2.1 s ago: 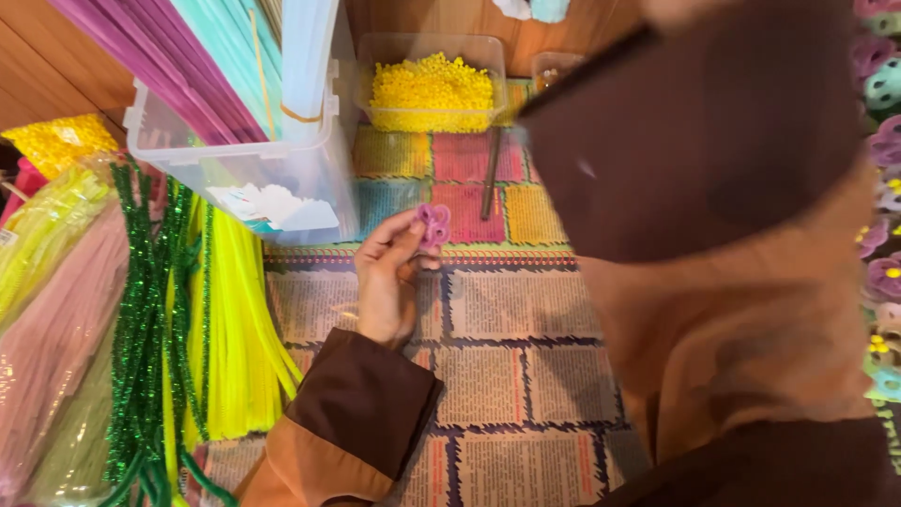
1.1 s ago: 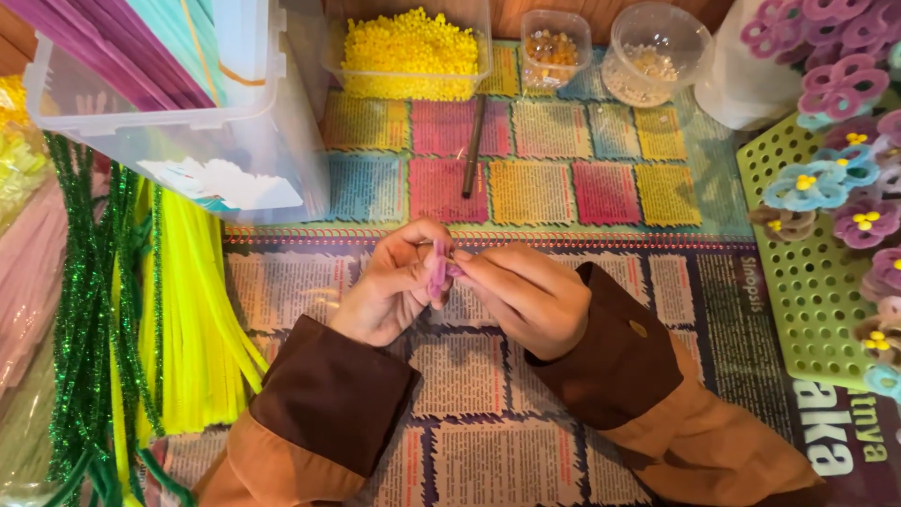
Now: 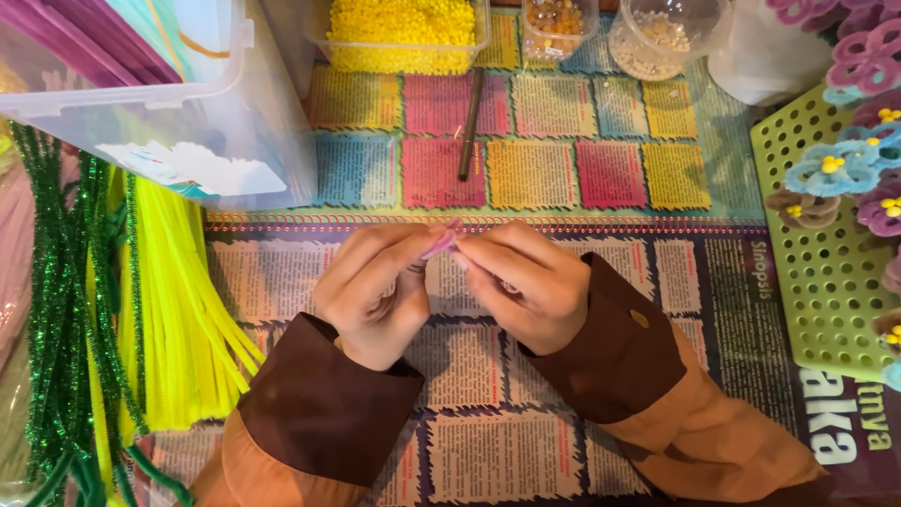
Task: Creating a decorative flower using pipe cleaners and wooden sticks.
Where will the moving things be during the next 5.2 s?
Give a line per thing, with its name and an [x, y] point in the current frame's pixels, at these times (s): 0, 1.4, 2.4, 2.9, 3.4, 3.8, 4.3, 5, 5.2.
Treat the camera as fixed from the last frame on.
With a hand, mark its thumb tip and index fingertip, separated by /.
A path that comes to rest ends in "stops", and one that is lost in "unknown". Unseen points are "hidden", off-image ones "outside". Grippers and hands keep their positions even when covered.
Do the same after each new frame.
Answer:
purple pipe cleaner flower: [443, 242] [367, 154] [467, 234] [478, 236] [478, 230] [478, 227] [476, 227] [454, 213] [453, 214]
thin wooden stick: hidden [429, 285] [472, 360] [476, 371] [475, 396] [463, 289] [453, 283] [450, 350] [448, 351]
neon yellow pipe cleaner: hidden hidden hidden hidden hidden hidden [236, 366] [563, 254] [562, 239]
left hand: [419, 248]/[433, 228] [361, 181]/[377, 176] [474, 258]/[488, 247] [471, 255]/[486, 254] [467, 251]/[477, 245] [468, 240]/[480, 246] [466, 239]/[475, 248] [450, 237]/[469, 225] [450, 236]/[468, 225]
right hand: [464, 257]/[462, 234] [456, 311]/[437, 260] [507, 245]/[481, 218] [504, 250]/[484, 220] [420, 280]/[402, 260] [241, 363]/[231, 346] [164, 324]/[141, 315] [499, 252]/[494, 243] [480, 237]/[484, 231]

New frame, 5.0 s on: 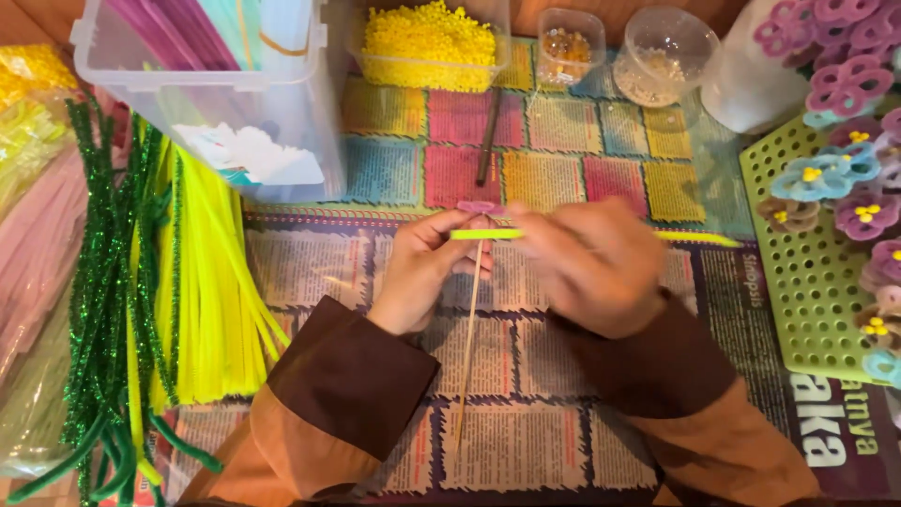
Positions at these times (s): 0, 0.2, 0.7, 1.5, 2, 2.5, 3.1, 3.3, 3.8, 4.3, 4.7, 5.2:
purple pipe cleaner flower: [480, 207] [480, 208] [482, 209] [473, 208] [481, 212] [474, 220] [528, 279] [570, 338] [510, 257] [483, 245] [568, 345] [500, 255]
thin wooden stick: [470, 335] [469, 335] [457, 335] [451, 311] [455, 306] [450, 322] [468, 361] [489, 388] [474, 370] [460, 351] [503, 407] [466, 358]
neon yellow pipe cleaner: [591, 235] [586, 228] [580, 230] [583, 229] [586, 229] [583, 232] [601, 252] [602, 245] [677, 224] [576, 245] [600, 243] [611, 236]
left hand: [476, 228]/[493, 219] [477, 227]/[493, 219] [478, 229]/[489, 229] [465, 225]/[478, 228] [468, 230]/[482, 237] [462, 231]/[478, 224] [506, 286]/[530, 287] [545, 338]/[556, 347] [497, 276]/[506, 280] [468, 255]/[479, 257] [552, 351]/[572, 347] [493, 278]/[498, 278]
right hand: [531, 234]/[530, 222] [509, 224]/[515, 217] [516, 231]/[504, 199] [509, 229]/[492, 196] [511, 230]/[496, 202] [502, 235]/[491, 211] [544, 271]/[526, 260] [562, 312]/[555, 301] [537, 278]/[543, 266] [524, 263]/[531, 266] [560, 322]/[554, 314] [543, 284]/[520, 258]

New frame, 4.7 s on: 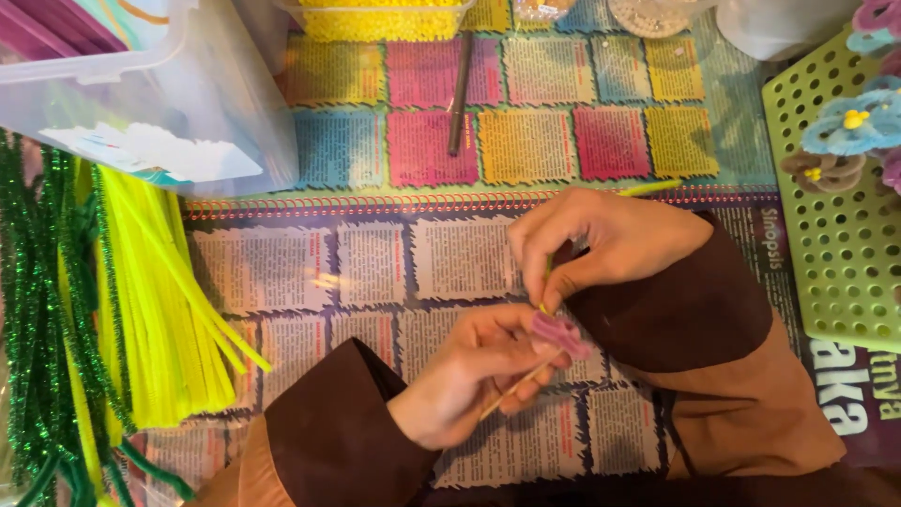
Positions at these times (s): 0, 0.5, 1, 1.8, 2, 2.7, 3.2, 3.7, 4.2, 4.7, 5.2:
purple pipe cleaner flower: [560, 335] [478, 238] [495, 255] [480, 238] [476, 232] [490, 225] [494, 233] [473, 219] [462, 218] [430, 207] [476, 248]
thin wooden stick: [491, 408] [448, 358] [449, 349] [451, 334] [452, 330] [451, 359] [443, 360] [449, 347] [439, 355] [414, 343] [437, 351]
neon yellow pipe cleaner: [591, 218] [604, 209] [667, 229] [607, 244] [622, 227] [666, 215] [647, 220] [612, 221] [599, 206] [589, 214] [596, 215]
left hand: [543, 344]/[566, 336] [472, 266]/[479, 265] [509, 286]/[514, 289] [476, 256]/[486, 263] [478, 258]/[490, 268] [490, 271]/[493, 249] [496, 274]/[505, 262] [467, 251]/[481, 244] [458, 247]/[471, 242] [419, 232]/[433, 224] [456, 269]/[469, 257]
right hand: [550, 313]/[542, 304] [527, 271]/[501, 242] [524, 282]/[523, 260] [536, 287]/[534, 276] [535, 264]/[528, 241] [520, 252]/[525, 232] [527, 246]/[526, 232] [507, 241]/[500, 213] [502, 234]/[489, 222] [487, 239]/[481, 219] [535, 257]/[524, 252]

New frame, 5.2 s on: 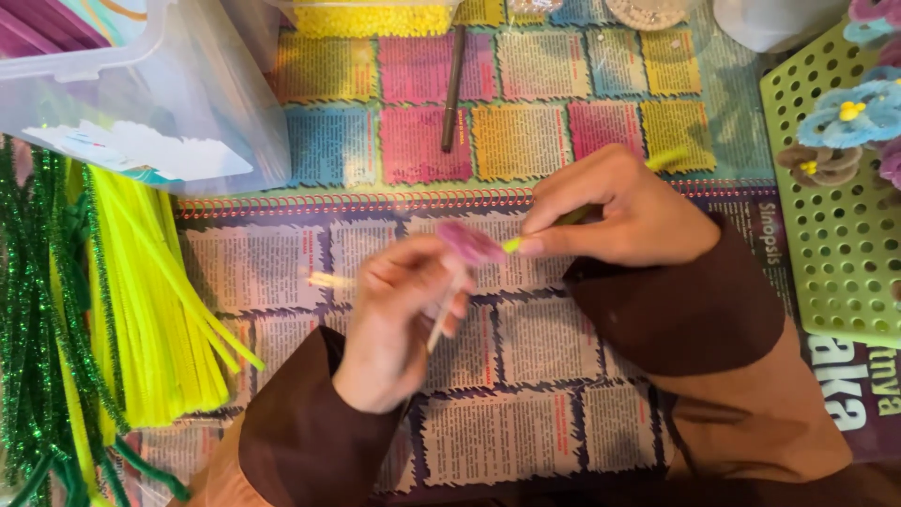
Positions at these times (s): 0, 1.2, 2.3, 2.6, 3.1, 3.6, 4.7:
purple pipe cleaner flower: [470, 242] [495, 295] [458, 208] [459, 203] [467, 209] [462, 209] [458, 208]
thin wooden stick: [431, 346] [428, 384] [431, 350] [431, 339] [430, 342] [424, 342] [430, 317]
neon yellow pipe cleaner: [591, 208] [677, 237] [615, 186] [622, 181] [627, 181] [624, 173] [627, 186]
left hand: [450, 263]/[463, 251] [479, 303]/[497, 300] [449, 242]/[455, 233] [460, 245]/[461, 225] [458, 247]/[467, 230] [453, 242]/[464, 224] [450, 239]/[459, 226]
right hand: [530, 251]/[518, 246] [548, 332]/[536, 285] [491, 230]/[483, 214] [487, 227]/[487, 212] [499, 236]/[492, 202] [494, 234]/[494, 220] [504, 222]/[502, 206]

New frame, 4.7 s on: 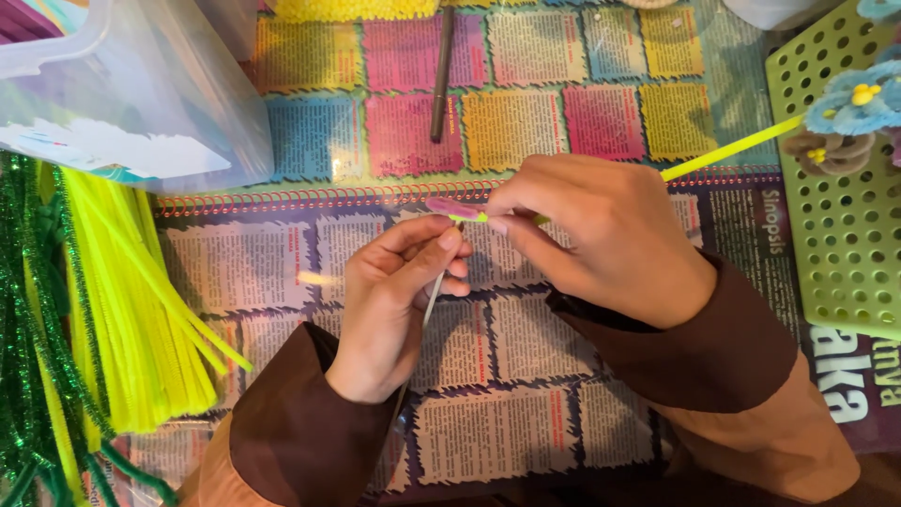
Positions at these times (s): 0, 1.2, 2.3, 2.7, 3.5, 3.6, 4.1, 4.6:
purple pipe cleaner flower: [453, 207] [442, 206] [445, 216] [443, 213] [515, 264] [536, 288] [492, 244] [450, 202]
thin wooden stick: [425, 320] [425, 314] [430, 321] [425, 329] [445, 352] [459, 367] [442, 336] [426, 306]
neon yellow pipe cleaner: [631, 187] [632, 206] [605, 217] [592, 231] [608, 208] [609, 206] [617, 180] [672, 201]
left hand: [445, 240]/[455, 225] [449, 243]/[460, 232] [445, 248]/[454, 228] [440, 244]/[455, 230] [489, 296]/[511, 275] [509, 316]/[529, 301] [541, 354]/[555, 347] [446, 236]/[458, 217]
right hand: [501, 224]/[499, 207] [511, 249]/[449, 206] [476, 231]/[463, 211] [474, 239]/[451, 201] [547, 253]/[506, 228] [557, 260]/[538, 257] [555, 321]/[545, 306] [530, 263]/[523, 250]

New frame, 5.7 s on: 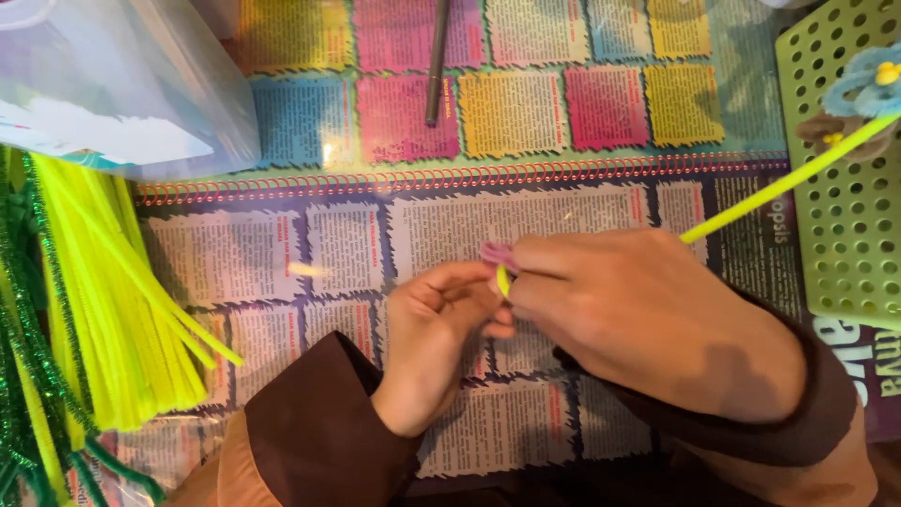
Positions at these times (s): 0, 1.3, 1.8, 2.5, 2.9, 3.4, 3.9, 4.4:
purple pipe cleaner flower: [498, 255] [561, 339] [486, 244] [585, 358] [519, 265] [492, 266] [567, 315] hidden
thin wooden stick: hidden hidden [447, 358] [491, 405] [475, 396] [452, 382] [459, 402] [447, 382]
neon yellow pipe cleaner: [686, 238] [647, 205] [697, 249] [663, 200] [672, 211] [677, 189] [642, 182] [662, 188]
left hand: [494, 292]/[501, 274] [536, 349]/[534, 347] [474, 271]/[470, 268] [558, 361]/[543, 340] [509, 295]/[493, 282] [485, 295]/[466, 267] [535, 325]/[523, 306] [496, 282]/[476, 268]
right hand: [537, 319]/[539, 303] [538, 317]/[538, 299] [560, 319]/[553, 305] [570, 314]/[557, 290] [552, 303]/[546, 289] [564, 285]/[546, 276] [536, 271]/[525, 255] [513, 281]/[522, 268]

